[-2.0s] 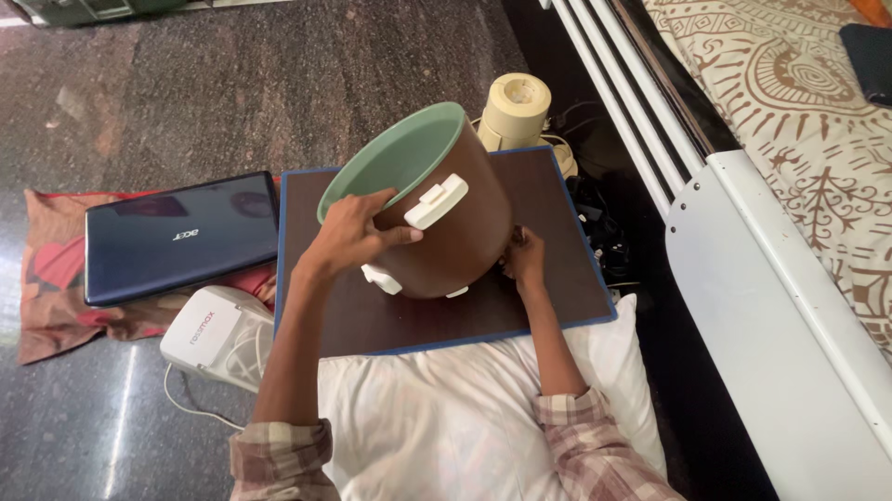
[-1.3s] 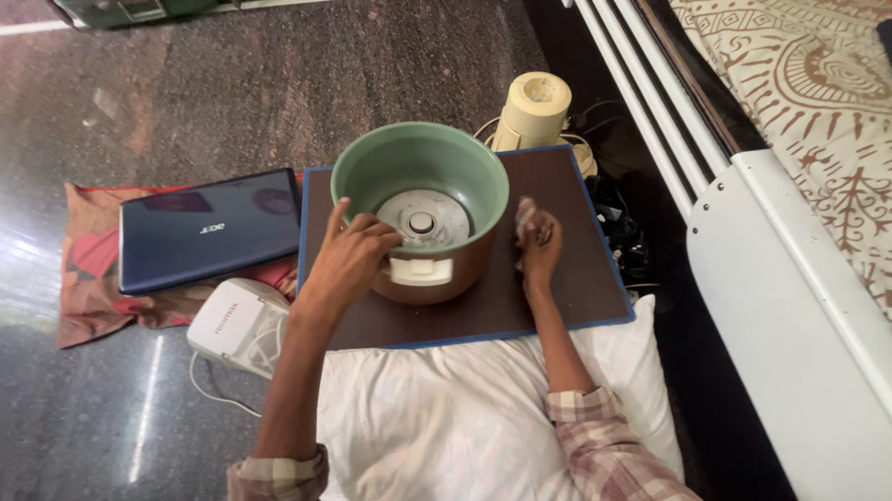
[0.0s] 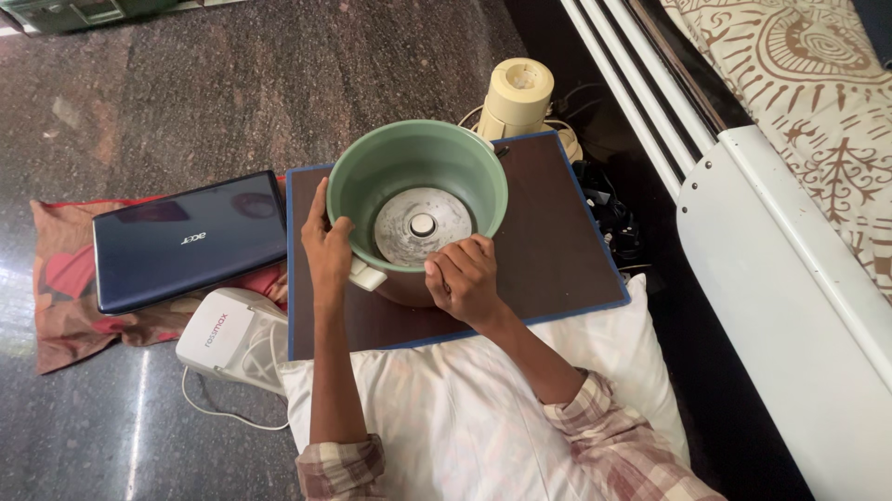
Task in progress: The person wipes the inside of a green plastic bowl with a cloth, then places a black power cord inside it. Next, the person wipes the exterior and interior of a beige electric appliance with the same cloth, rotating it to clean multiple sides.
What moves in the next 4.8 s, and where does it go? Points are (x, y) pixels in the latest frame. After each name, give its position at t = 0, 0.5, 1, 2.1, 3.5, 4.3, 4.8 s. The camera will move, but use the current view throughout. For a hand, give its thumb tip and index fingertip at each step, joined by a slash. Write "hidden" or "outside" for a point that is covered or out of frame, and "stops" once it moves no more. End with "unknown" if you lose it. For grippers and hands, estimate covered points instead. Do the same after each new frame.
pink checked cloth: hidden (482, 210) (479, 179) (459, 152) (341, 171) (345, 216) (347, 224)
left hand: (343, 221)/(326, 179) (342, 224)/(323, 181) (343, 224)/(323, 182) (344, 226)/(322, 180) (329, 208)/(319, 191) (324, 211)/(331, 189) (319, 211)/(331, 194)
right hand: (429, 258)/(432, 267) (493, 200)/(479, 211) (497, 196)/(499, 173) (481, 159)/(492, 134) (347, 204)/(324, 191) (326, 261)/(341, 219) (344, 250)/(368, 246)

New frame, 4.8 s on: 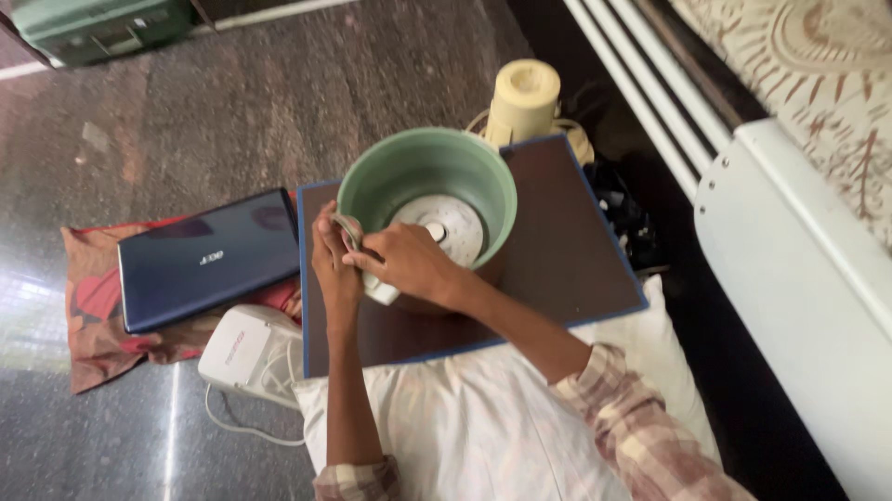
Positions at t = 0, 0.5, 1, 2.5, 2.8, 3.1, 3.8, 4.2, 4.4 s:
pink checked cloth: (351, 237) (415, 259) (381, 273) (502, 204) (497, 203) (493, 209) (497, 208) (496, 188) (493, 177)
left hand: (324, 225)/(336, 207) (331, 220)/(335, 204) (346, 210)/(325, 196) (360, 221)/(328, 203) (357, 222)/(324, 203) (356, 222)/(320, 201) (360, 218)/(327, 201) (359, 224)/(327, 198) (357, 237)/(328, 198)
right hand: (349, 262)/(374, 257) (418, 278)/(447, 279) (387, 287)/(392, 276) (522, 247)/(492, 216) (530, 242)/(504, 216) (530, 231)/(509, 214) (506, 217)/(507, 210) (499, 203)/(513, 186) (498, 192)/(509, 171)

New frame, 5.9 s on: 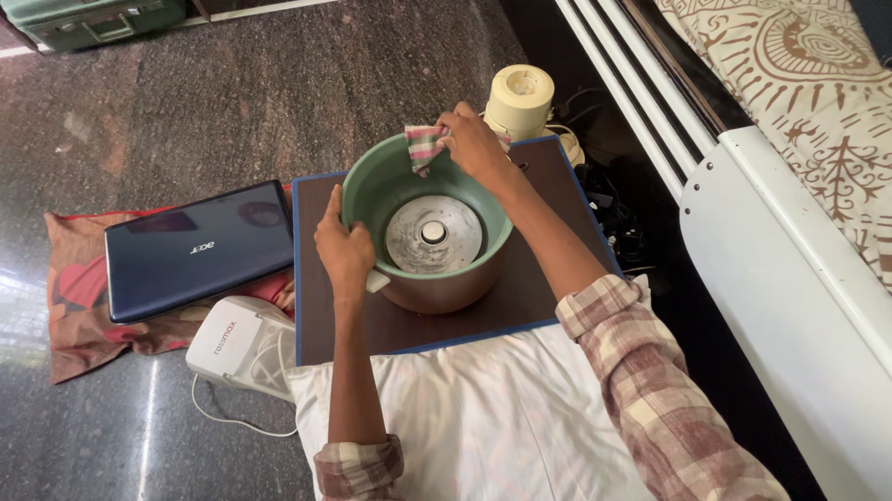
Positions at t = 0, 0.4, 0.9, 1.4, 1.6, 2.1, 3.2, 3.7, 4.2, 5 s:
pink checked cloth: (426, 145) (428, 147) (381, 148) (341, 199) (355, 182) (346, 193) (453, 116) (458, 159) (366, 187) (439, 267)
left hand: (354, 225)/(336, 185) (353, 226)/(334, 187) (358, 214)/(336, 184) (341, 195)/(351, 196) (348, 200)/(335, 182) (342, 199)/(335, 189) (357, 220)/(340, 189) (358, 222)/(342, 184) (345, 197)/(334, 186) (348, 210)/(340, 189)
right hand: (441, 141)/(440, 128) (449, 145)/(443, 130) (379, 179)/(363, 157) (358, 216)/(351, 203) (370, 189)/(379, 182) (367, 215)/(351, 205) (456, 185)/(455, 175) (461, 176)/(457, 163) (368, 236)/(357, 222) (424, 285)/(418, 269)

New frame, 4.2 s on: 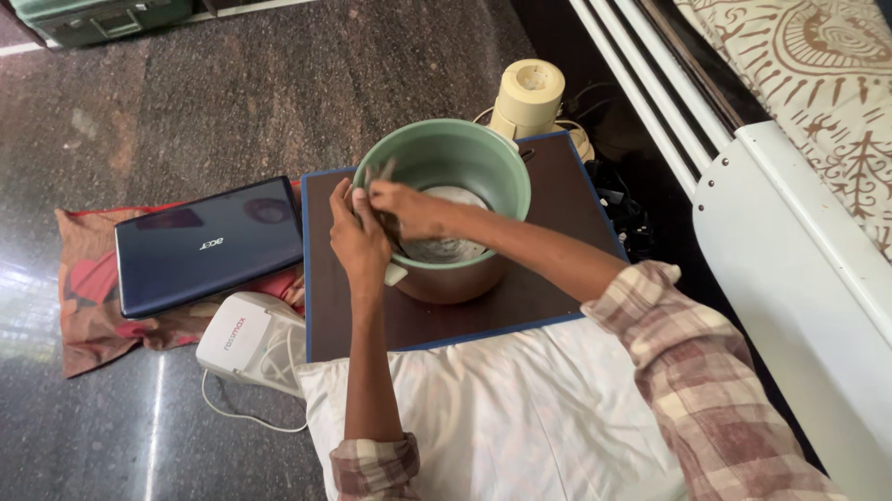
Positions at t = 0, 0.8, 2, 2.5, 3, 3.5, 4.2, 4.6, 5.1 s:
green and brown cooker bowl: (442, 207) (443, 199) (436, 207) (419, 217) (414, 214) (416, 224) (418, 222) (418, 217) (423, 217)
pink checked cloth: (379, 178) (454, 257) (516, 265) (524, 238) (533, 241) stops
black power cord: (527, 154) (527, 154) (527, 154) (527, 154) (513, 164) (527, 179) (522, 187) (518, 198) (593, 121)
left hand: (358, 188)/(347, 177) (360, 202)/(353, 180) (354, 222)/(334, 184) (331, 226)/(316, 193) (332, 225)/(316, 192) (333, 227)/(321, 192) (333, 226)/(321, 190) (333, 222)/(321, 187) (332, 219)/(323, 181)
right hand: (379, 227)/(369, 214) (437, 275)/(430, 260) (513, 240)/(500, 232) (535, 206)/(537, 198) (481, 185)/(475, 184) (537, 138)/(502, 169) (501, 165)/(502, 188) (498, 216)/(493, 205) (556, 167)/(548, 157)

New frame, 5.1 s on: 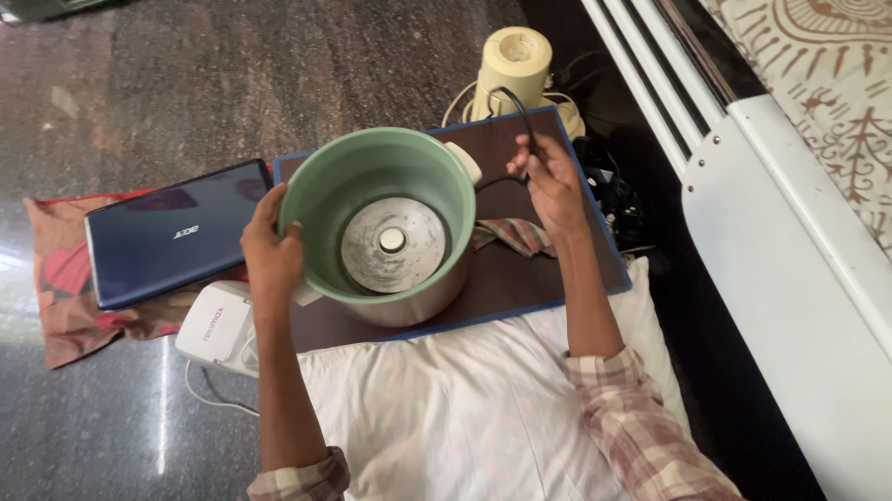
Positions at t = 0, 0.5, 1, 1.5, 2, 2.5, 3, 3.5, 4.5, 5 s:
black power cord: (527, 135) (517, 169) (508, 133) (527, 151) (622, 98) (555, 87) (599, 94) (629, 133) (495, 146) (462, 172)
left hand: (293, 222)/(281, 183) (483, 148)/(500, 125) (527, 199)/(528, 166) (501, 226)/(507, 189) (459, 86)/(414, 62) (573, 138)/(587, 91) (624, 240)/(663, 206) (498, 114)/(484, 107) (384, 189)/(347, 151) (382, 229)/(387, 231)
right hand: (530, 158)/(521, 147) (534, 182)/(526, 171) (528, 116)/(498, 143) (538, 51)/(522, 43) (774, 88)/(797, 68) (560, 198)/(571, 200) (648, 89)/(609, 76) (796, 102)/(796, 97) (453, 164)/(466, 202) (566, 162)/(611, 137)

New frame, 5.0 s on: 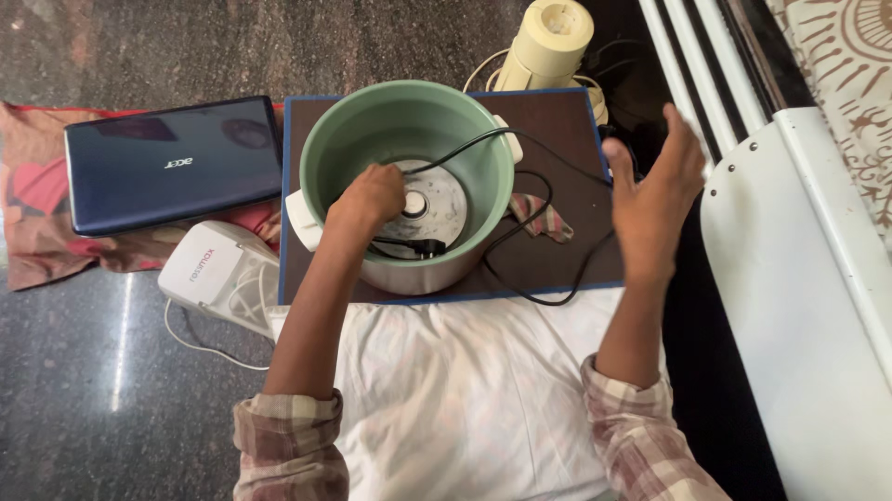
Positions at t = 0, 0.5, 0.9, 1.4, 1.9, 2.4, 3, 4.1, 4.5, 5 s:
black power cord: (495, 136) (465, 222) (418, 188) (430, 176) (428, 199) (440, 204) (422, 202) (409, 200) (417, 192) (423, 183)
left hand: (390, 186)/(394, 190) (413, 153)/(422, 139) (371, 183)/(366, 181) (369, 198)/(355, 157) (378, 203)/(377, 201) (433, 201)/(404, 145) (378, 183)/(374, 187) (324, 177)/(319, 174) (323, 179)/(321, 164) (325, 179)/(322, 163)
right hand: (603, 143)/(655, 124) (496, 247)/(486, 245) (377, 164)/(383, 126) (536, 230)/(497, 191) (489, 214)/(478, 201) (428, 165)/(432, 165) (466, 141)/(473, 116) (483, 128)/(509, 97) (517, 147)/(525, 135) (483, 179)/(487, 174)

